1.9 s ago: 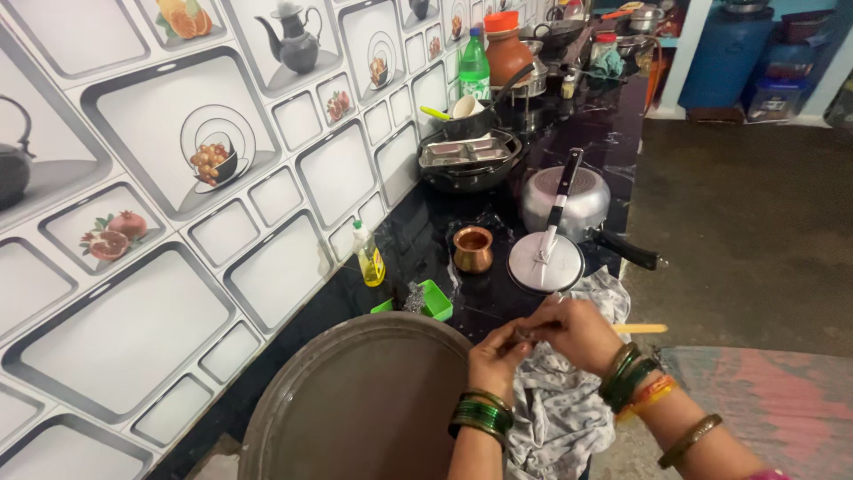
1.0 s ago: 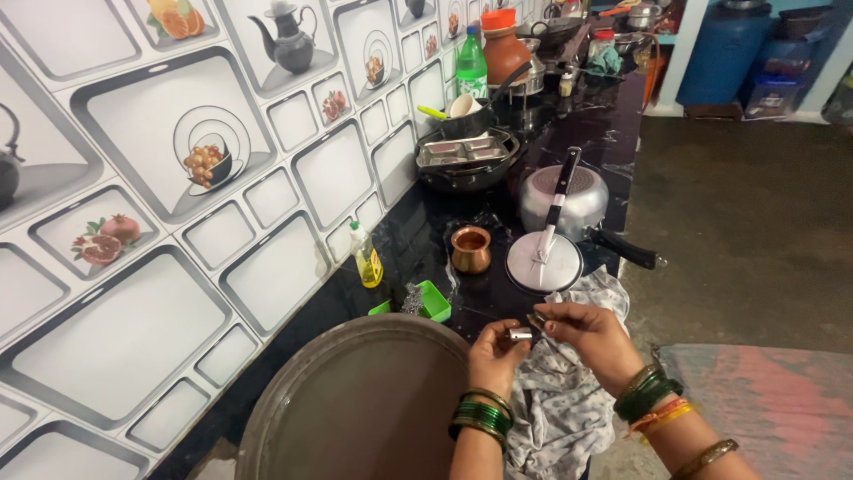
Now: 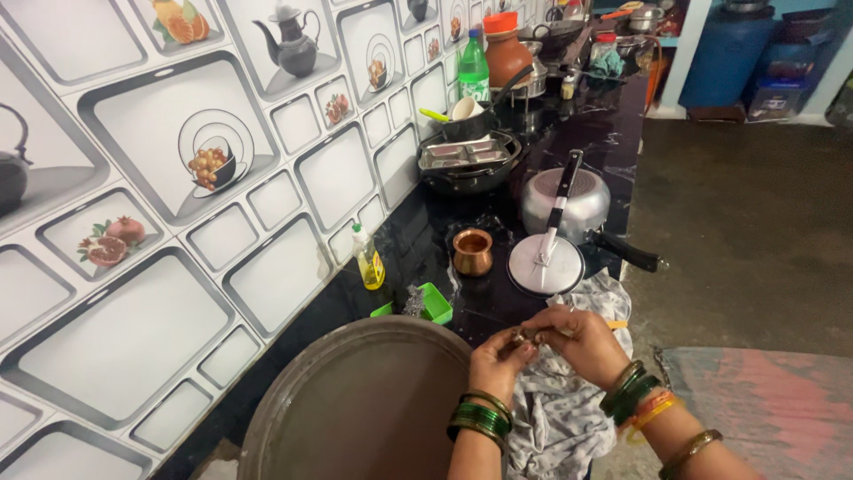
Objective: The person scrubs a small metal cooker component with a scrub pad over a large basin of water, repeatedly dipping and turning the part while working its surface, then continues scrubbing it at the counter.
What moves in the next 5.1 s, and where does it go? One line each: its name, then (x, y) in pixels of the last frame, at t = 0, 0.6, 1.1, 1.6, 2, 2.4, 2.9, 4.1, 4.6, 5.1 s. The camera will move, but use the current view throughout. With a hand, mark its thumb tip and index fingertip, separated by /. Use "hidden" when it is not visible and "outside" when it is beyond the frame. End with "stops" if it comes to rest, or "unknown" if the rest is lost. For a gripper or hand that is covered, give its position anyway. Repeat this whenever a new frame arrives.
small steel cylindrical cooker weight: (522, 337) (518, 331) (528, 336) (527, 342) (531, 341) (529, 338) (527, 338) (508, 342) (458, 357) (412, 400)
yellow-handled toothbrush: (577, 329) (588, 329) (588, 322) (585, 328) (586, 319) (583, 326) (585, 326) (554, 346) (528, 379) (546, 399)
left hand: (529, 348)/(525, 331) (530, 346)/(523, 327) (534, 353)/(529, 331) (536, 357)/(532, 337) (537, 359)/(532, 338) (533, 354)/(528, 333) (531, 353)/(527, 333) (503, 348)/(505, 324) (456, 362)/(457, 338) (407, 409)/(412, 392)
right hand: (539, 339)/(526, 327) (553, 329)/(541, 315) (549, 332)/(533, 318) (544, 339)/(525, 329) (543, 334)/(524, 326) (543, 342)/(525, 333) (542, 340)/(524, 331) (541, 330)/(532, 320) (507, 355)/(492, 336) (456, 399)/(432, 383)

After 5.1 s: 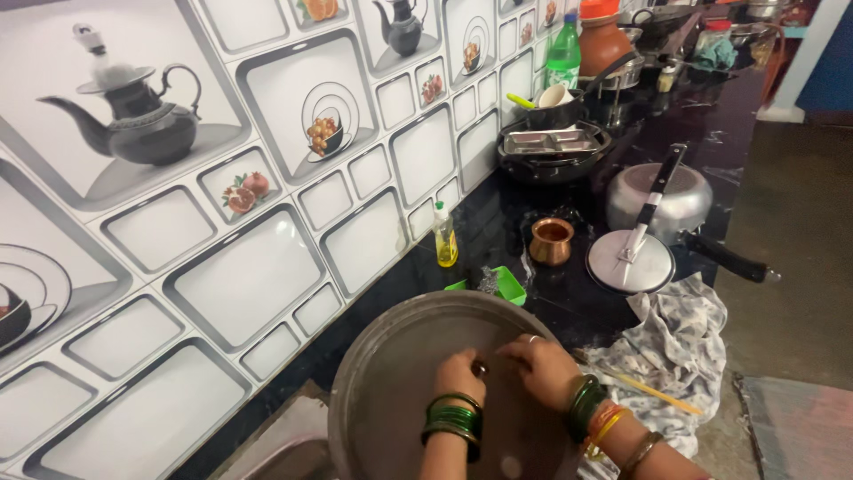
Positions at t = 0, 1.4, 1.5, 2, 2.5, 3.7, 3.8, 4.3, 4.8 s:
small steel cylindrical cooker weight: (478, 367) (523, 299) (523, 300) (524, 303) (523, 309) (555, 300) (566, 299) (590, 301) (585, 310)
left hand: (473, 373)/(479, 360) (520, 315)/(514, 295) (520, 314)/(515, 294) (511, 309)/(512, 300) (519, 320)/(518, 309) (535, 316)/(543, 297) (544, 309)/(555, 292) (572, 299)/(582, 292) (568, 300)/(560, 277)
right hand: (523, 370)/(501, 352) (539, 297)/(521, 284) (540, 297)/(519, 286) (545, 303)/(524, 291) (535, 308)/(528, 283) (567, 302)/(561, 276) (577, 300)/(572, 273) (601, 300)/(602, 270) (588, 305)/(596, 280)

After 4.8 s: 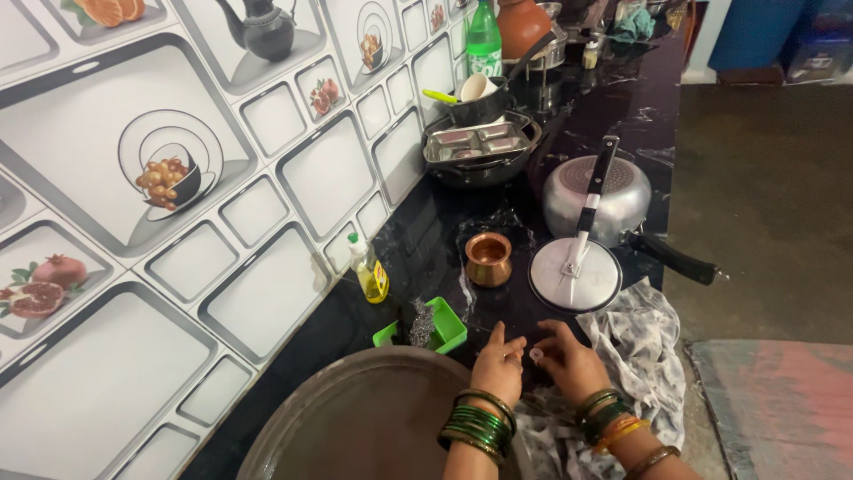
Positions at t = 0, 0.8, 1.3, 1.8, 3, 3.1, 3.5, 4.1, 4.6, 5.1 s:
yellow-handled toothbrush: outside outside outside outside hidden hidden (581, 457) (580, 434) outside outside
round metal cooker whistle cap: hidden hidden outside hidden (426, 468) (434, 458) (480, 437) (458, 424) (462, 425) (459, 417)
left hand: (516, 354)/(504, 322) (511, 361)/(518, 339) (447, 460)/(450, 434) outside (451, 444)/(439, 435) (453, 435)/(443, 430) (466, 420)/(468, 425) (446, 417)/(456, 407) (456, 425)/(457, 399) (453, 416)/(459, 398)
right hand: (539, 357)/(544, 325) (529, 354)/(525, 318) (459, 455)/(446, 416) (464, 474)/(447, 443) (518, 426)/(510, 408) (535, 430)/(530, 410) (586, 438)/(564, 419) (563, 414)/(553, 387) (521, 456)/(482, 425) (511, 448)/(480, 432)

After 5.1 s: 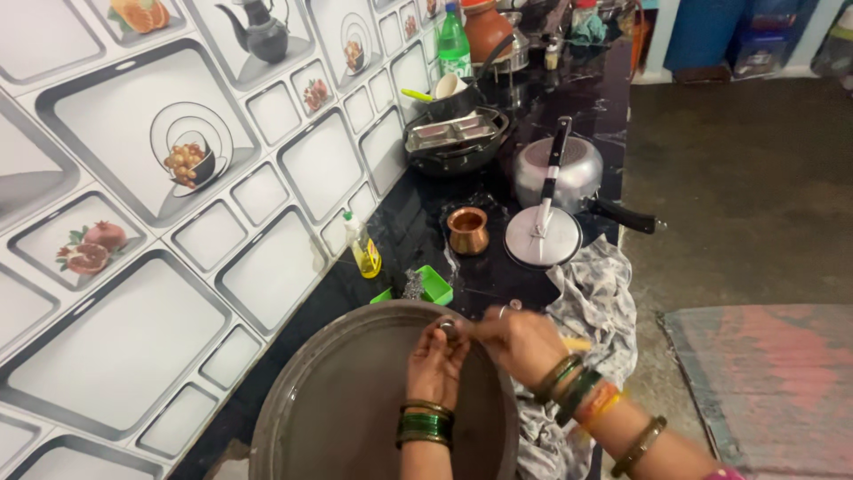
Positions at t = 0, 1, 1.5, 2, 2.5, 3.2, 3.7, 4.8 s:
yellow-handled toothbrush: (525, 337) (532, 302) (562, 295) (560, 292) (545, 296) (539, 301) (539, 300) (526, 310)
round metal cooker whistle cap: (446, 327) (482, 294) (515, 291) (515, 285) (505, 286) (503, 289) (501, 289) (493, 295)
left hand: (442, 333)/(447, 323) (474, 293)/(481, 293) (502, 288)/(503, 282) (506, 290)/(503, 283) (495, 289)/(503, 287) (496, 291)/(500, 287) (497, 294)/(495, 279) (489, 290)/(494, 282)
right hand: (487, 334)/(463, 324) (535, 309)/(503, 293) (555, 306)/(527, 284) (559, 308)/(534, 284) (555, 306)/(523, 283) (549, 305)/(521, 284) (543, 308)/(520, 286) (539, 308)/(512, 287)

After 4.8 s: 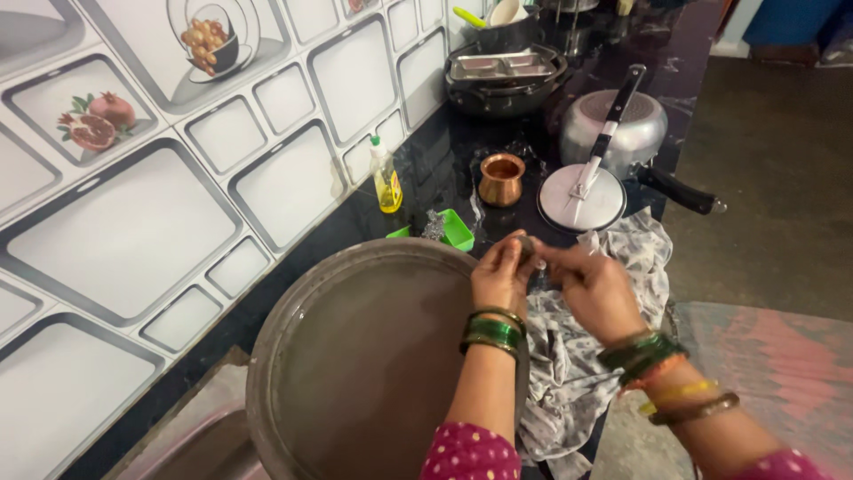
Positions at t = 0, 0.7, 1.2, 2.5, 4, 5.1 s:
yellow-handled toothbrush: (566, 265) (530, 275) (515, 291) (506, 287) (529, 268) (533, 264)
round metal cooker whistle cap: (524, 247) (483, 255) (468, 269) (468, 259) (494, 248) (482, 246)
left hand: (519, 241)/(524, 234) (473, 252)/(481, 246) (459, 267)/(468, 261) (457, 250)/(463, 249) (475, 258)/(479, 242) (472, 255)/(476, 232)
right hand: (573, 268)/(548, 240) (529, 279)/(504, 251) (514, 291)/(485, 267) (499, 291)/(483, 257) (516, 264)/(501, 238) (523, 259)/(512, 235)

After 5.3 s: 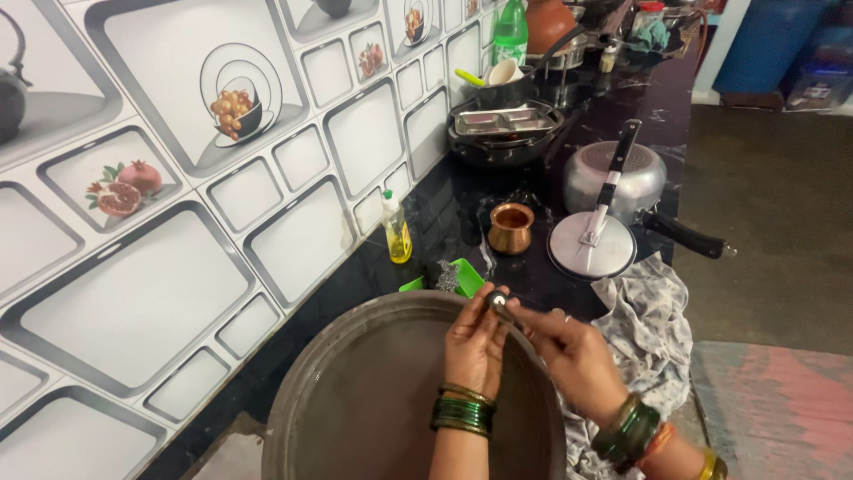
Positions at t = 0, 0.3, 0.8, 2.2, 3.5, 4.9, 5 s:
yellow-handled toothbrush: (542, 339) (541, 337) (556, 340) (533, 331) (531, 327) (546, 317) (546, 323)
round metal cooker whistle cap: (497, 301) (499, 305) (490, 305) (485, 303) (485, 307) (473, 304) (479, 304)
left hand: (495, 312)/(492, 287) (495, 315)/(493, 291) (498, 317)/(491, 292) (482, 309)/(481, 287) (485, 313)/(488, 295) (463, 312)/(466, 291) (468, 313)/(471, 291)
right hand: (533, 329)/(516, 303) (543, 337)/(519, 301) (528, 328)/(501, 298) (517, 328)/(498, 298) (515, 318)/(499, 294) (537, 313)/(515, 292) (536, 320)/(515, 296)

